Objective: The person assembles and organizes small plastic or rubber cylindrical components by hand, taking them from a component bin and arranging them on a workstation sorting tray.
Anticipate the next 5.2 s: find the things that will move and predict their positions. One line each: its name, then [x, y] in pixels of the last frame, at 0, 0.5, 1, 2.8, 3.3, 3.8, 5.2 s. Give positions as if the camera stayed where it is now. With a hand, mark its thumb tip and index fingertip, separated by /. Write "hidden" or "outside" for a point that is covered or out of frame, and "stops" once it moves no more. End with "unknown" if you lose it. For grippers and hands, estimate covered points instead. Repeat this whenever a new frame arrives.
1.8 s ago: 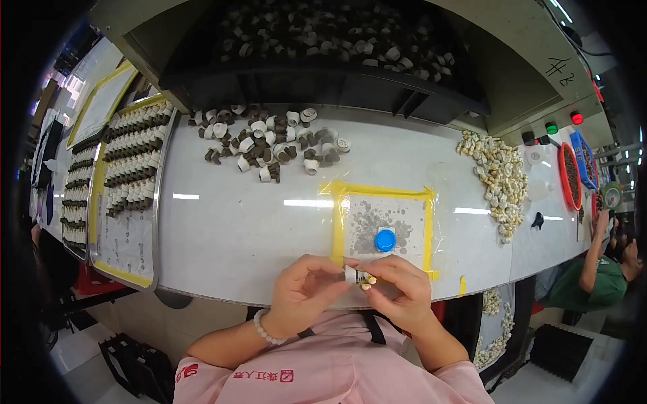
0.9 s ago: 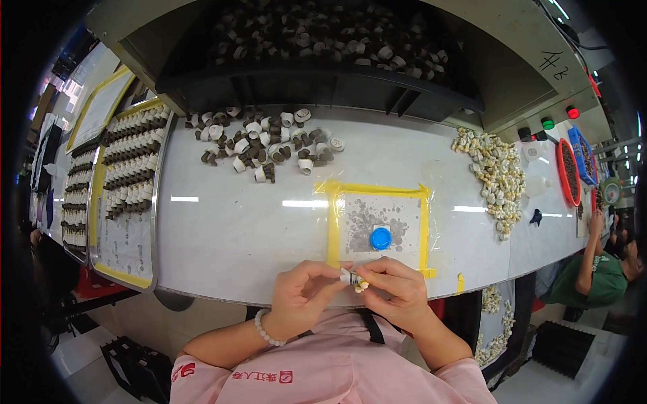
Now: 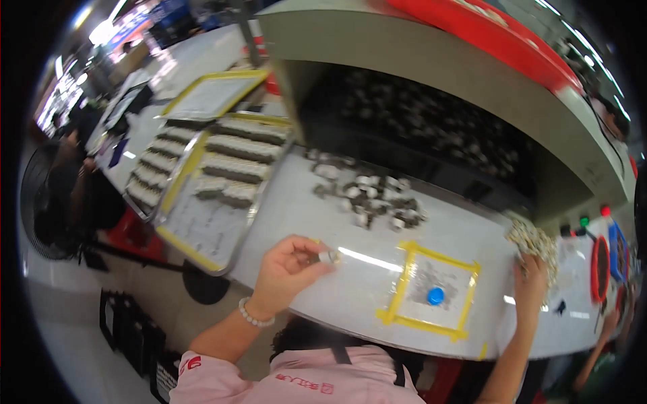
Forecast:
assembled white and brown figurine: [326, 257] [188, 161] [198, 167] [188, 159] hidden hidden hidden
white and yellow figurine torso: hidden [504, 270] [494, 279] [491, 281] [458, 294] [436, 300] [408, 310]
left hand: [319, 266]/[317, 249] [187, 164]/[187, 157] [193, 174]/[189, 171] [194, 162]/[192, 157] [359, 244]/[370, 225] [342, 270]/[349, 263] [387, 309]/[394, 296]
right hand: [520, 270]/[524, 257] [509, 276]/[511, 262] [499, 288]/[500, 274] [490, 290]/[496, 278] [459, 300]/[463, 286] [440, 308]/[440, 297] [406, 322]/[410, 303]

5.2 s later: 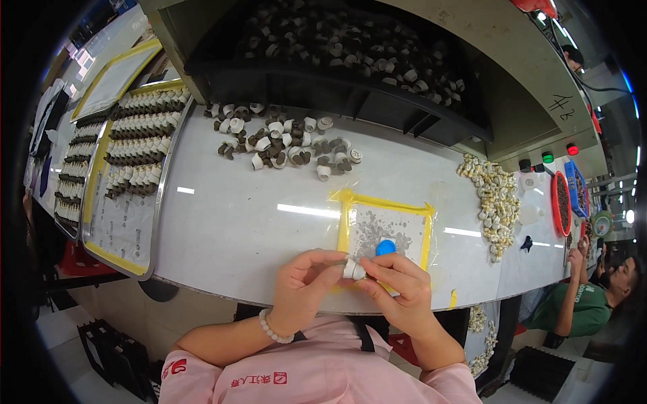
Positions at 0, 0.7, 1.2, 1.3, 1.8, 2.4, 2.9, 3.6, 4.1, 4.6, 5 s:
white and yellow figurine torso: [360, 272] [364, 273] [370, 281] [371, 283] [366, 285] [366, 293] [367, 295] [368, 293] [369, 288] [370, 286] [369, 296]
white and brown figurine legs: [347, 269] [349, 274] [355, 271] [356, 274] [352, 275] [353, 282] [353, 287] [354, 285] [355, 283] [360, 285] [352, 291]
left hand: [335, 272]/[341, 256] [344, 283]/[349, 260] [348, 283]/[352, 265] [349, 286]/[354, 268] [345, 285]/[352, 269] [348, 292]/[351, 277] [348, 296]/[353, 278] [350, 295]/[352, 278] [349, 287]/[352, 277] [359, 281]/[357, 284] [346, 283]/[350, 277]
right hand: [361, 285]/[361, 263] [365, 284]/[364, 261] [368, 292]/[367, 267] [370, 292]/[368, 269] [365, 293]/[363, 270] [362, 298]/[366, 278] [364, 302]/[369, 280] [365, 300]/[366, 278] [364, 298]/[366, 276] [364, 299]/[367, 275] [372, 301]/[369, 281]

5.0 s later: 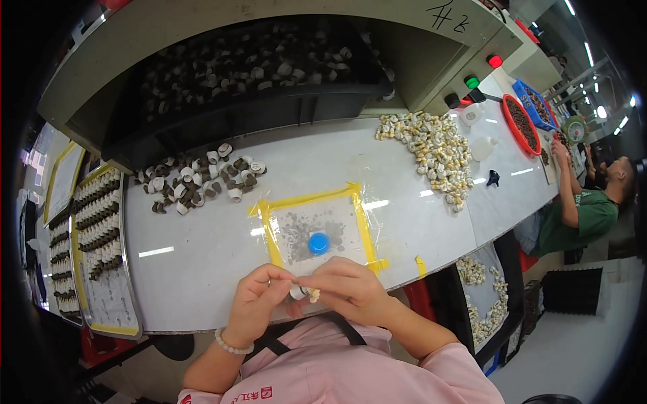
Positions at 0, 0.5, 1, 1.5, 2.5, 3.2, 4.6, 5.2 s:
white and yellow figurine torso: [310, 293] [155, 245] [74, 245] hidden hidden hidden hidden hidden
white and brown figurine legs: [296, 293] [147, 258] [74, 254] hidden hidden hidden hidden hidden
white and yellow figurine torso: hidden hidden [400, 196] [390, 195] [325, 241] [326, 238] [300, 279] [303, 283]
white and brown figurine legs: hidden hidden hidden hidden [197, 234] [205, 253] [292, 283] [293, 286]
left hand: [287, 287]/[290, 281] [153, 268]/[138, 249] [78, 253]/[72, 249] [76, 256]/[68, 242] [210, 259]/[206, 240] [213, 267]/[208, 245] [283, 289]/[284, 275] [286, 292]/[287, 277]
right hand: [319, 296]/[302, 279] [450, 189]/[455, 177] [412, 199]/[401, 187] [390, 206]/[393, 192] [336, 247]/[326, 236] [336, 245]/[327, 233] [307, 287]/[297, 272] [309, 291]/[298, 274]

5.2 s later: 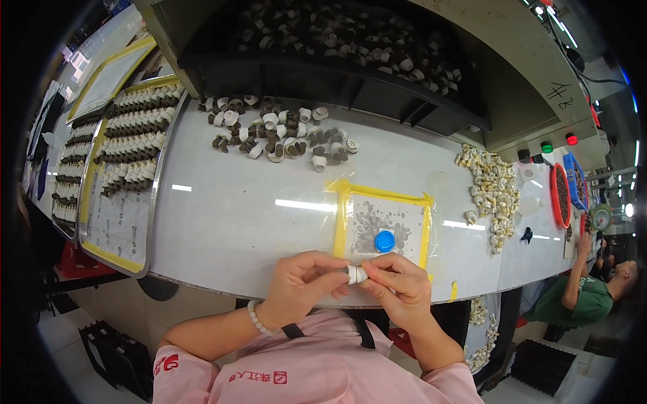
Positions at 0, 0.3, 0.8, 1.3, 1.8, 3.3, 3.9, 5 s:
white and yellow figurine torso: [362, 275] [365, 273] [386, 277] hidden hidden hidden [371, 280] [370, 281]
white and brown figurine legs: [350, 275] [353, 273] [372, 276] hidden hidden hidden [359, 276] [357, 273]
left hand: [340, 279]/[347, 264] [343, 278]/[351, 264] [368, 284]/[375, 274] [374, 285]/[376, 274] [372, 284]/[374, 276] [368, 287]/[371, 278] [347, 282]/[353, 259] [346, 285]/[353, 265]
right hand: [363, 284]/[362, 265] [366, 285]/[364, 264] [386, 287]/[386, 272] [394, 279]/[389, 266] [390, 284]/[383, 262] [384, 282]/[380, 267] [370, 289]/[373, 271] [366, 289]/[374, 270]

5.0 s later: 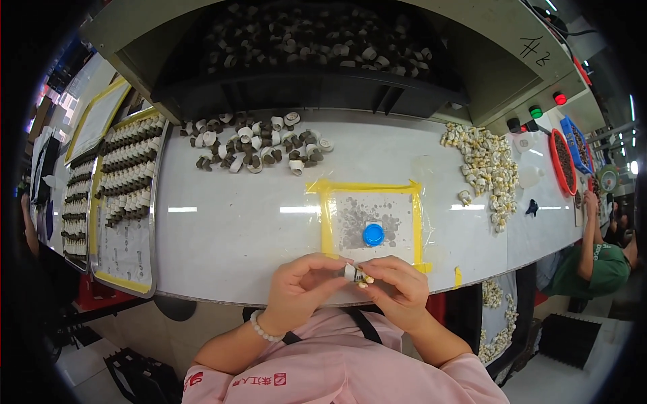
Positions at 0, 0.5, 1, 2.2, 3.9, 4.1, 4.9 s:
white and yellow figurine torso: [363, 278] [364, 277] [189, 214] hidden hidden hidden hidden
white and brown figurine legs: [349, 272] [350, 277] [184, 229] hidden hidden hidden hidden
white and yellow figurine torso: [465, 197] [465, 197] hidden [440, 198] [381, 242] [370, 252] [357, 264]
left hand: [340, 285]/[343, 264] [347, 290]/[347, 274] [191, 237]/[180, 225] [123, 151]/[121, 146] [333, 268]/[336, 250] [334, 268]/[337, 250] [335, 270]/[339, 258]
right hand: [362, 287]/[365, 267] [367, 286]/[369, 269] [469, 208]/[472, 189] [449, 208]/[445, 190] [385, 251]/[381, 232] [374, 264]/[369, 244] [360, 275]/[353, 258]

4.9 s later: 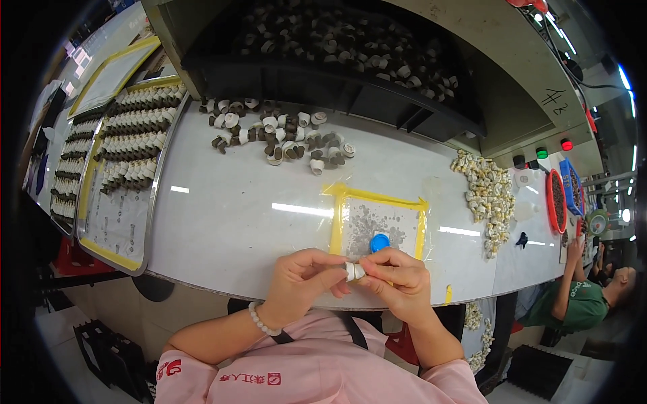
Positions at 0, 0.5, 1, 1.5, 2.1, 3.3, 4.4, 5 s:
white and yellow figurine torso: [360, 271] [358, 267] [363, 270] [361, 275] [292, 257] [222, 203] stops
white and brown figurine legs: [348, 271] [341, 262] [348, 263] [346, 267] [273, 257] [212, 216] stops
white and yellow figurine torso: hidden hidden hidden hidden hidden [409, 246] [384, 243] [388, 248]
white and brown figurine legs: hidden hidden hidden hidden hidden [221, 157] [333, 265] [344, 262]
left hand: [338, 274]/[344, 262] [327, 252]/[337, 254] [340, 275]/[346, 257] [340, 277]/[346, 260] [276, 263]/[273, 244] [225, 165]/[224, 150] [331, 282]/[331, 252] [335, 275]/[341, 252]
right hand: [362, 282]/[358, 264] [352, 283]/[356, 251] [358, 280]/[360, 255] [359, 283]/[358, 258] [462, 248]/[474, 232] [410, 260]/[417, 243] [389, 256]/[390, 246] [388, 259]/[389, 242]

